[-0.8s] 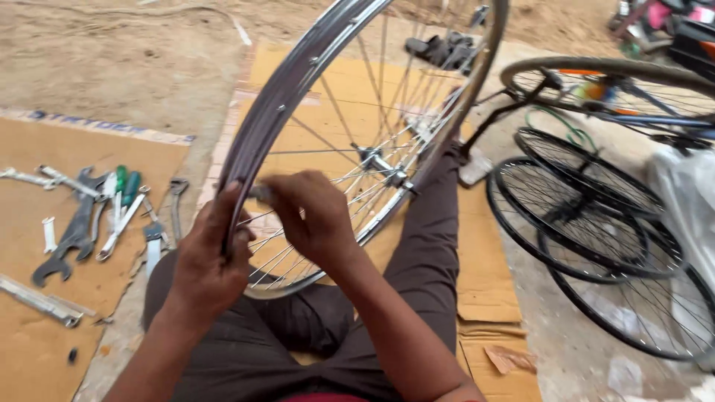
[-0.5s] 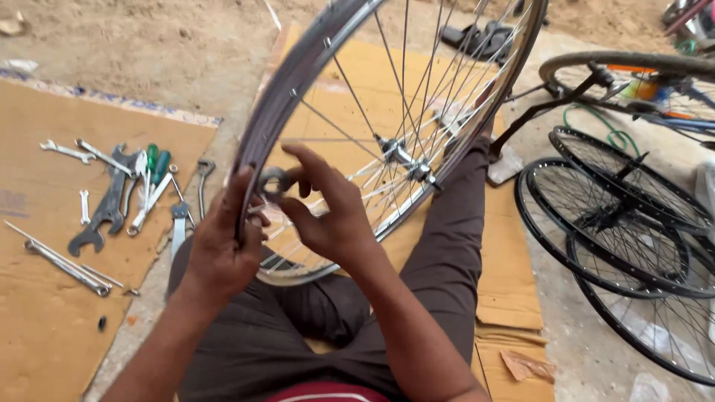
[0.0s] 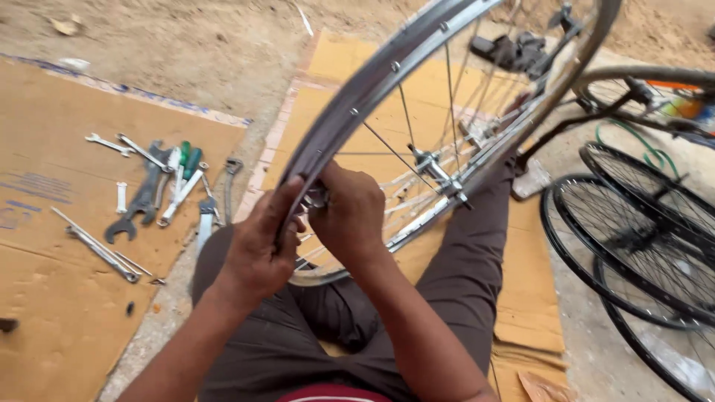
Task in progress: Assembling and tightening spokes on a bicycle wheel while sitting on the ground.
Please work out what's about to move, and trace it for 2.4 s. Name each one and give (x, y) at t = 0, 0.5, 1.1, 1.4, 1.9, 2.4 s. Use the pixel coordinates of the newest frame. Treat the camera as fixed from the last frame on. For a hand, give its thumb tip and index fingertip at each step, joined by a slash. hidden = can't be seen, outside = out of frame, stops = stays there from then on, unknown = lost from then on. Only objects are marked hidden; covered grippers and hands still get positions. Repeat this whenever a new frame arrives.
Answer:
silver spoked bicycle wheel: (438, 151) (432, 145) (436, 136) (436, 141) stops
right hand: (309, 195)/(314, 167) (302, 222)/(313, 186) (316, 210)/(320, 195) (318, 210)/(322, 197) (308, 218)/(313, 199) (314, 203)/(321, 185)

